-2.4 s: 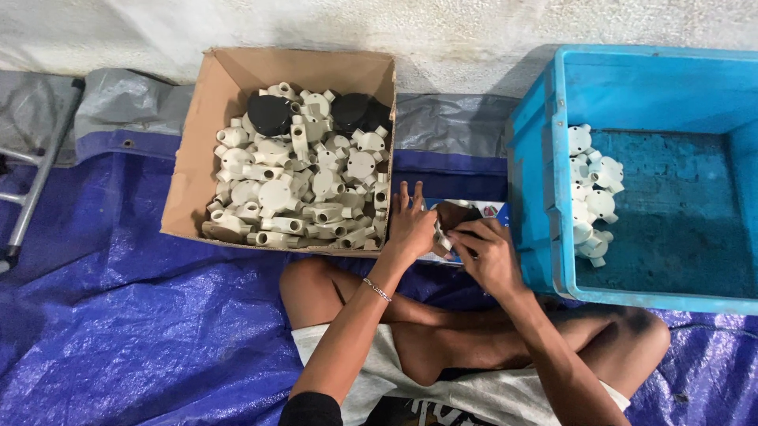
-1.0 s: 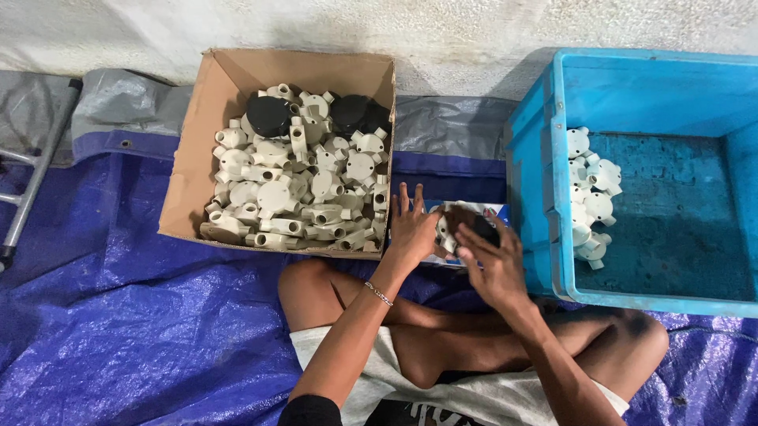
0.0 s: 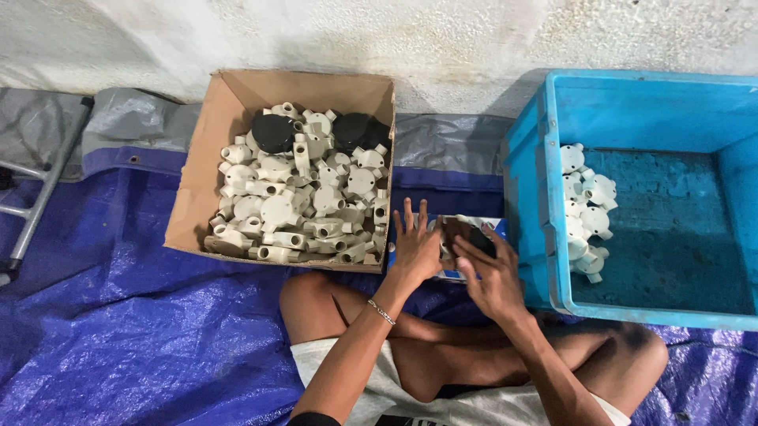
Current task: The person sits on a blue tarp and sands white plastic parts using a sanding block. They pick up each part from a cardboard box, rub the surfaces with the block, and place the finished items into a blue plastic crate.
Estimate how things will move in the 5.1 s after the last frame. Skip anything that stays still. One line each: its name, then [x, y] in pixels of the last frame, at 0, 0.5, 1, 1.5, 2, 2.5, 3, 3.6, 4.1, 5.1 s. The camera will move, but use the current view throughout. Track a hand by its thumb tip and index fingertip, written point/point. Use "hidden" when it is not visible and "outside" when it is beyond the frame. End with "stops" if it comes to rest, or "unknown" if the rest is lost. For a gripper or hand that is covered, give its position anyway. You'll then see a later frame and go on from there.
dark brown sanding cloth: [469, 238] [474, 232] [475, 224] [467, 225] [456, 227] [455, 233] [459, 232] [459, 246] [460, 247] [472, 246]
left hand: [456, 265]/[439, 218] [458, 267]/[442, 216] [455, 266]/[442, 215] [455, 266]/[441, 218] [443, 261]/[438, 225] [445, 262]/[436, 226] [441, 256]/[435, 229] [441, 256]/[440, 219] [443, 263]/[441, 219] [456, 268]/[444, 217]
right hand: [460, 259]/[452, 247] [472, 249]/[461, 239] [467, 242]/[459, 231] [461, 243]/[451, 232] [447, 248]/[456, 211] [441, 260]/[453, 220] [454, 255]/[469, 218] [447, 272]/[456, 233] [449, 268]/[465, 230] [464, 239]/[485, 207]

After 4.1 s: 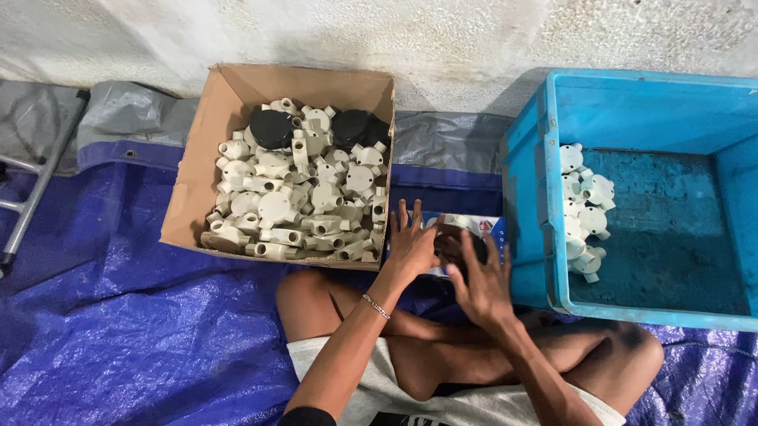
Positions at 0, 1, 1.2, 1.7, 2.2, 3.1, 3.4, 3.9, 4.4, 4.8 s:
dark brown sanding cloth: [459, 246] [472, 246] [455, 251] [462, 248] [471, 269] [477, 264] [488, 293] stops
white plastic junction box: [441, 243] [447, 242] [447, 234] [443, 248] [456, 245] [454, 242] [452, 243] [455, 250] [449, 252] [533, 197]
left hand: [442, 263]/[441, 218] [455, 268]/[443, 217] [443, 262]/[440, 217] [453, 264]/[429, 217] [440, 252]/[439, 217] [450, 260]/[438, 229] [454, 253]/[427, 235] [446, 261]/[443, 211] [436, 261]/[437, 222] [481, 203]/[503, 162]
right hand: [448, 268]/[465, 230] [463, 239]/[485, 207] [441, 267]/[451, 233] [454, 261]/[471, 224] [474, 235]/[483, 203] [491, 224]/[491, 215] [458, 252]/[452, 233] [464, 228]/[462, 219] [447, 272]/[443, 228] [513, 220]/[520, 166]

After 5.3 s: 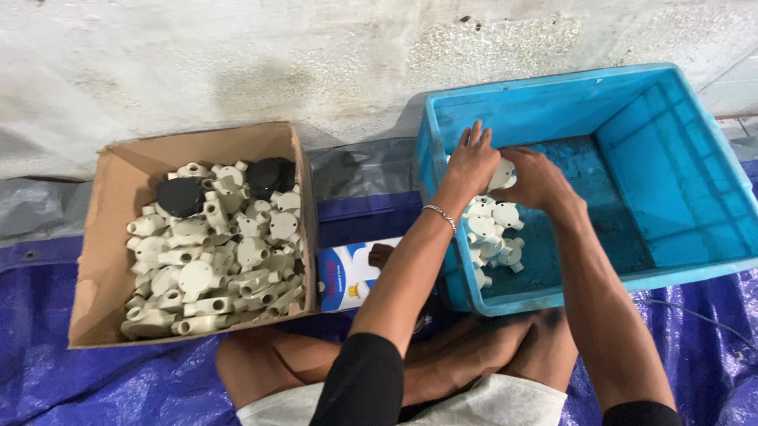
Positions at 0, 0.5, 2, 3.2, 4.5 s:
dark brown sanding cloth: [383, 256] [383, 256] [383, 256] [383, 256] [397, 285]
white plastic junction box: [501, 175] [485, 172] [451, 218] stops
white plastic junction box: hidden hidden [245, 261] [240, 261] [357, 277]
left hand: [484, 165]/[486, 162] [477, 176]/[478, 175] [231, 277]/[235, 272] [223, 272]/[230, 268] [367, 296]/[343, 263]
right hand: [484, 195]/[494, 156] [477, 191]/[484, 170] [262, 279]/[261, 264] [258, 266]/[246, 249] [394, 254]/[393, 248]

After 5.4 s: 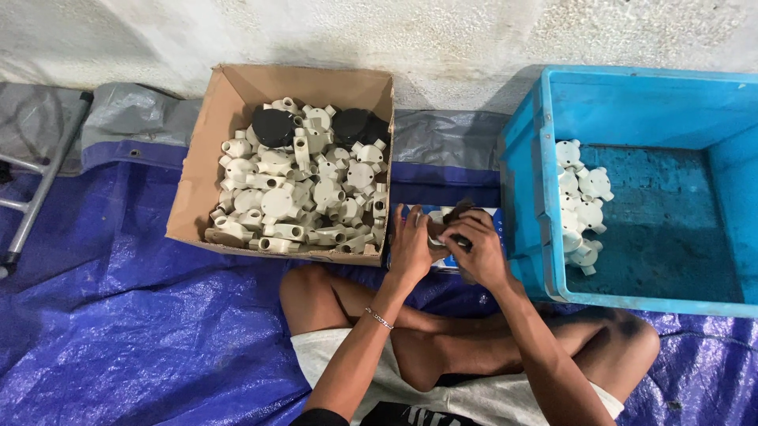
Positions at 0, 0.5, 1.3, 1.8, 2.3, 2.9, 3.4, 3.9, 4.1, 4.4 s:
dark brown sanding cloth: [462, 221] [470, 223] [466, 221] [467, 225] [464, 224] [467, 229] [471, 226] [476, 228] [469, 225] [478, 223]
white plastic junction box: [436, 231] [439, 226] [437, 231] [438, 229] [439, 226] [443, 230] [445, 227] [450, 226] [448, 233] [453, 240]
left hand: [450, 252]/[428, 220] [440, 246]/[429, 223] [444, 247]/[429, 220] [436, 242]/[432, 222] [441, 250]/[433, 221] [434, 255]/[438, 222] [447, 249]/[448, 224] [459, 258]/[449, 225] [451, 247]/[447, 225] [462, 256]/[450, 223]
right hand: [443, 238]/[444, 236] [442, 244]/[436, 241] [438, 243]/[432, 235] [439, 252]/[435, 241] [450, 256]/[437, 243] [466, 256]/[458, 231] [467, 245]/[456, 236] [478, 243]/[461, 237] [462, 244]/[448, 239] [478, 235]/[463, 227]

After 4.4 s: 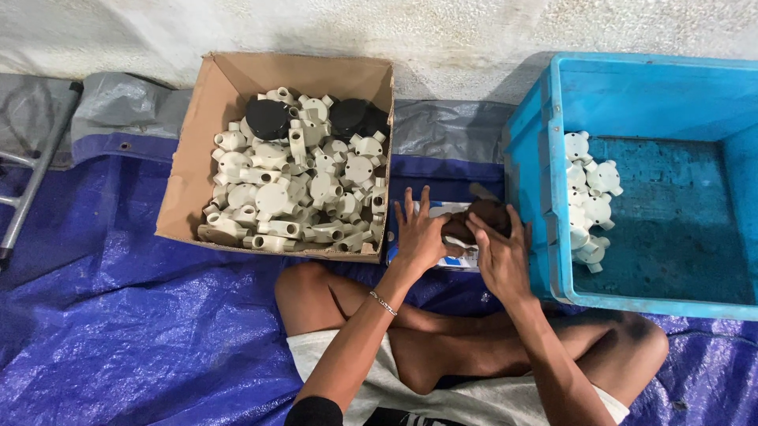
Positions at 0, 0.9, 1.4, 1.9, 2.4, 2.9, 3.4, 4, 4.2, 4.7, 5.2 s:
right hand: [479, 233]/[464, 224] [460, 242]/[466, 233] [456, 225]/[459, 221] [456, 228]/[459, 226] [458, 222]/[460, 219] [456, 225]/[463, 225] [456, 227]/[462, 223] [451, 231]/[461, 229] [458, 221]/[464, 217] [466, 223]/[475, 220] [469, 227]/[473, 223]

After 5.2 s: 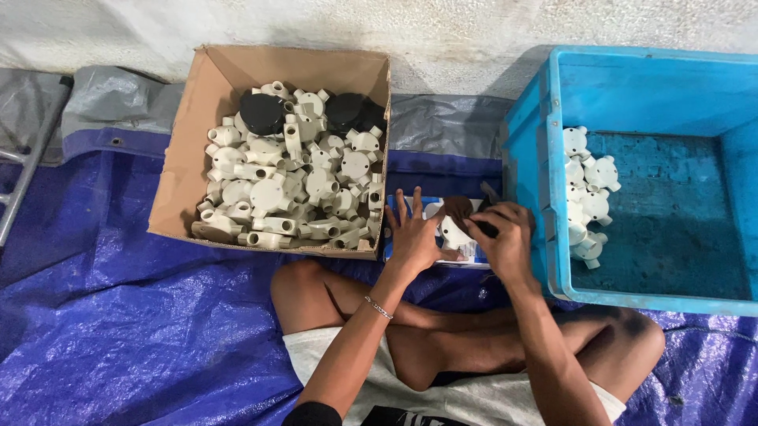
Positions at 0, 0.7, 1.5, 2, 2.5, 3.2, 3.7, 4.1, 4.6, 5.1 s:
left hand: [458, 257]/[445, 210] [437, 246]/[438, 219] [443, 250]/[443, 219] [442, 243]/[438, 219] [436, 243]/[436, 226] [442, 243]/[444, 211] [450, 251]/[439, 222] [459, 261]/[447, 211] [461, 258]/[448, 209] [454, 258]/[447, 211]
right hand: [468, 223]/[472, 219] [451, 240]/[454, 237] [451, 223]/[451, 222] [449, 233]/[449, 233] [454, 240]/[447, 235] [446, 243]/[455, 240] [453, 230]/[460, 206] [466, 234]/[466, 227] [467, 229]/[470, 228] [466, 219]/[471, 219]

